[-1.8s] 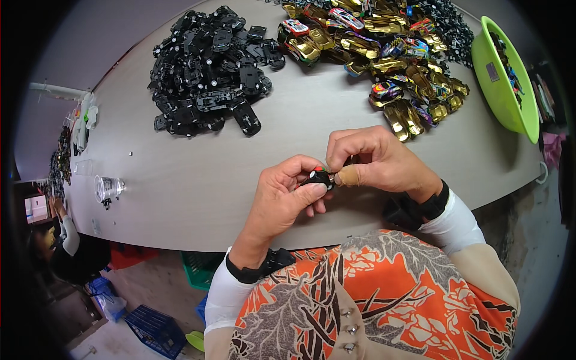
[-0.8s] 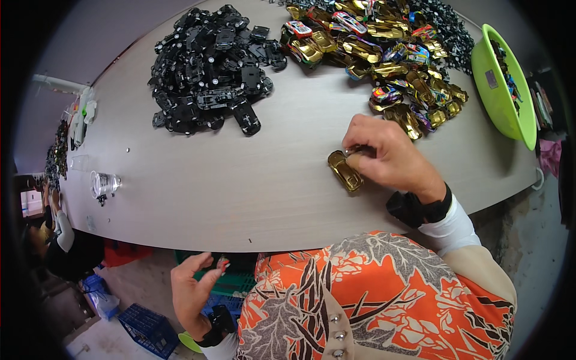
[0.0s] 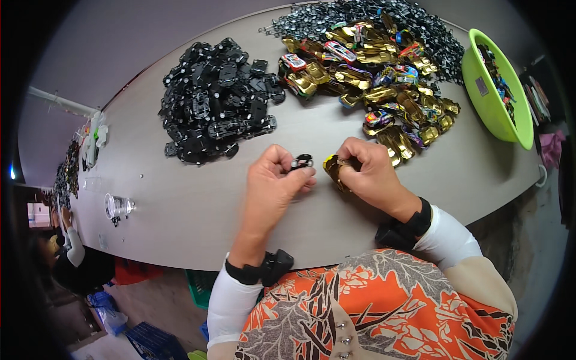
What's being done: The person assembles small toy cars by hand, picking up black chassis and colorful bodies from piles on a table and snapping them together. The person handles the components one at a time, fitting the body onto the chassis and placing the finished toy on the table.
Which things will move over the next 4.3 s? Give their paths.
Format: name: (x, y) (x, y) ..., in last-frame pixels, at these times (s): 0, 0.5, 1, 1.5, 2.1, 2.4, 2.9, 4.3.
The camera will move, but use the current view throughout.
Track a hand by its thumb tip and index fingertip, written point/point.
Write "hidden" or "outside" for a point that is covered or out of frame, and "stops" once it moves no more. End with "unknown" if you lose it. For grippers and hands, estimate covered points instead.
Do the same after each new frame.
yellow and gold car body: (337, 171) (332, 176) (333, 175) (334, 165) (331, 163) (328, 171) (343, 154) (333, 173)
black car chassis: (302, 163) (310, 163) (314, 164) (317, 164) (334, 179) (329, 182) (318, 166) (330, 184)
left hand: (313, 169)/(293, 166) (323, 169)/(310, 158) (328, 168)/(310, 167) (327, 164)/(311, 170) (326, 178)/(323, 173) (323, 182)/(319, 164) (312, 173)/(312, 141) (325, 185)/(328, 160)
right hand: (344, 166)/(342, 162) (332, 178)/(327, 166) (337, 181)/(334, 159) (334, 179)/(331, 159) (331, 177)/(326, 155) (329, 188)/(322, 163) (339, 172)/(337, 140) (338, 178)/(336, 166)

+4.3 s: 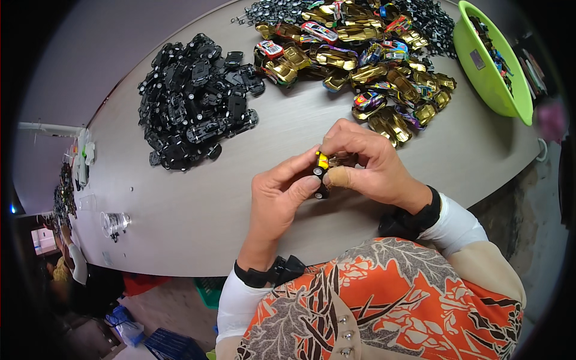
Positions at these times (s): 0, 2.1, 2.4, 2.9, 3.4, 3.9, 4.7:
yellow and gold car body: (323, 166) (322, 180) (322, 184) (308, 197) (292, 215) (263, 254) hidden
black car chassis: (320, 180) (320, 185) (321, 190) (309, 201) (295, 217) (265, 252) hidden
blue multicolored car body: (382, 129) (382, 129) (382, 129) (382, 129) (377, 135) (337, 167) (329, 168)
left hand: (316, 180)/(316, 152) (328, 188)/(331, 176) (329, 196)/(333, 185) (318, 205)/(317, 199) (302, 217)/(303, 211) (267, 252)/(268, 233) (208, 247)/(201, 240)
right hand: (328, 171)/(325, 158) (342, 179)/(341, 175) (347, 189)/(345, 187) (327, 197)/(329, 193) (379, 132)/(378, 122) (357, 160)/(353, 151) (341, 171)/(336, 158)

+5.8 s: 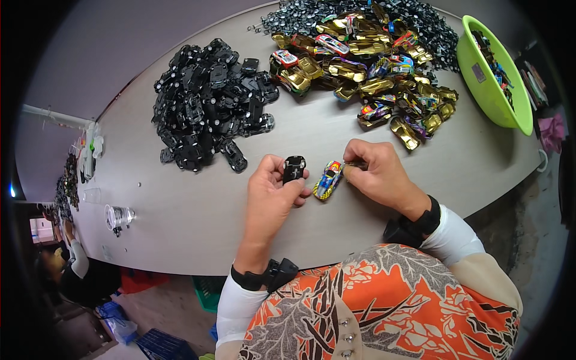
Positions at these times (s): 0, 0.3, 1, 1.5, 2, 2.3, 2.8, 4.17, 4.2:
blue multicolored car body: (328, 179) (326, 168) (323, 175) (345, 158) (341, 162) (336, 163) (325, 174) (326, 187) (327, 188)
black car chassis: (293, 171) (307, 175) (308, 180) (305, 176) (312, 177) (312, 177) (314, 178) (317, 189) (319, 190)
small metal tool: (354, 164) (346, 167) hidden hidden hidden hidden hidden (350, 180) (350, 179)
left hand: (302, 177)/(293, 169) (315, 182)/(309, 173) (323, 191)/(316, 165) (308, 186)/(307, 160) (315, 188)/(312, 157) (316, 187)/(314, 158) (331, 198)/(324, 159) (333, 204)/(327, 177) (334, 205)/(328, 180)
right hand: (351, 167)/(350, 163) (336, 177)/(343, 162) (340, 187)/(333, 171) (350, 172)/(351, 138) (344, 179)/(347, 146) (341, 179)/(343, 149) (337, 189)/(327, 160) (345, 189)/(346, 182) (348, 187)/(351, 183)

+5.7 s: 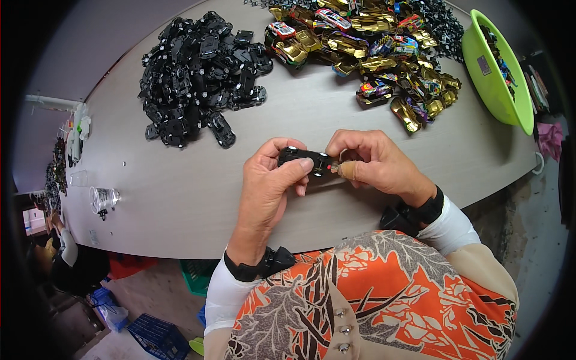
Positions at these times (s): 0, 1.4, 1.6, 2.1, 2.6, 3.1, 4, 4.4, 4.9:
blue multicolored car body: (308, 158) (315, 176) (310, 182) (218, 272) hidden hidden hidden hidden hidden
black car chassis: (303, 162) (316, 180) (311, 187) (216, 276) hidden hidden hidden hidden hidden
blue multicolored car body: (373, 89) (373, 89) (373, 89) (360, 107) (346, 127) (339, 113) (323, 140) (324, 143) (325, 145)
black car chassis: (221, 130) (221, 130) (221, 130) (221, 130) (220, 126) (245, 147) (308, 146) (309, 163) (315, 166)
small metal tool: (338, 163) (336, 176) hidden hidden hidden (375, 109) hidden hidden hidden
left hand: (308, 161)/(303, 147) (326, 187)/(325, 179) (318, 190)/(316, 184) (220, 282)/(213, 267) (225, 134)/(210, 126) (241, 158)/(243, 137) (309, 147)/(307, 122) (302, 137)/(306, 138) (307, 140)/(310, 140)
right hand: (338, 170)/(332, 165) (336, 179)/(338, 175) (333, 183)/(332, 179) (367, 111)/(359, 101) (360, 115)/(364, 106) (379, 115)/(368, 102) (342, 149)/(330, 122) (343, 140)/(331, 128) (338, 159)/(333, 135)

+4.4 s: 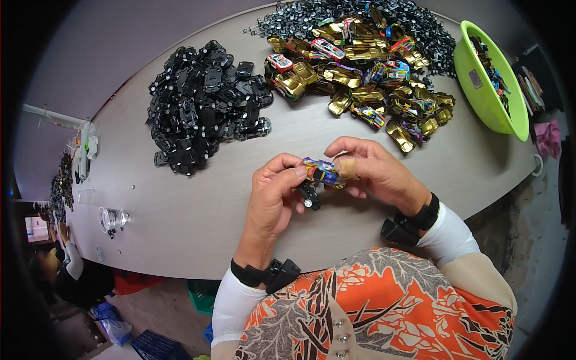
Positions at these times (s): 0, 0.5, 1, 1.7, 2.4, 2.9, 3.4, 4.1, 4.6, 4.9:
blue multicolored car body: (322, 172) (324, 174) (334, 163) (341, 164) (340, 163) (326, 171) (324, 173) (333, 174) stops
black car chassis: (309, 193) (314, 195) (314, 183) (316, 173) (317, 174) (319, 175) (319, 178) (325, 177) (332, 181) (332, 182)
left hand: (302, 168)/(306, 168) (306, 170)/(309, 170) (306, 175)/(305, 154) (309, 173)/(306, 143) (309, 177)/(306, 142) (322, 185)/(319, 157) (324, 183)/(323, 155) (324, 185)/(326, 160) (335, 195)/(335, 178) (338, 197)/(323, 158)
right hand: (339, 169)/(329, 158) (335, 187)/(330, 165) (342, 178)/(336, 147) (344, 176)/(336, 150) (344, 175)/(343, 152) (337, 186)/(330, 164) (335, 188)/(329, 171) (335, 177)/(336, 174) (341, 170)/(341, 168) (343, 182)/(341, 169)

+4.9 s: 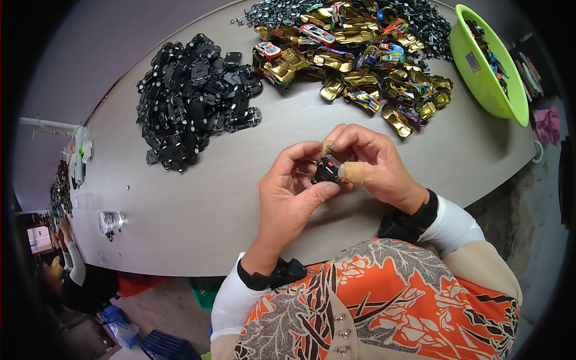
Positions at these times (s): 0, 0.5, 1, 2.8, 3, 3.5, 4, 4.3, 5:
blue multicolored car body: (331, 164) (320, 169) (318, 176) (318, 192) (309, 200) (307, 205) (306, 209) (304, 207) (282, 234)
black car chassis: (326, 171) (317, 177) (318, 182) (319, 196) (310, 204) (307, 210) (307, 213) (304, 211) (285, 238)
small metal tool: hidden (347, 168) (336, 176) (335, 192) (327, 200) (327, 193) (326, 206) (323, 205) (325, 197)
left hand: (333, 186)/(316, 146) (328, 181)/(327, 168) (329, 186)/(328, 179) (329, 203)/(330, 192) (321, 210)/(321, 201) (313, 215)/(313, 204) (315, 217)/(314, 207) (314, 215)/(313, 208) (293, 243)/(290, 232)
right hand: (338, 171)/(336, 157) (351, 170)/(352, 169) (340, 177)/(339, 172) (335, 194)/(331, 185) (329, 202)/(321, 194) (334, 204)/(317, 194) (330, 206)/(322, 205) (328, 205)/(322, 204) (327, 207)/(313, 194)

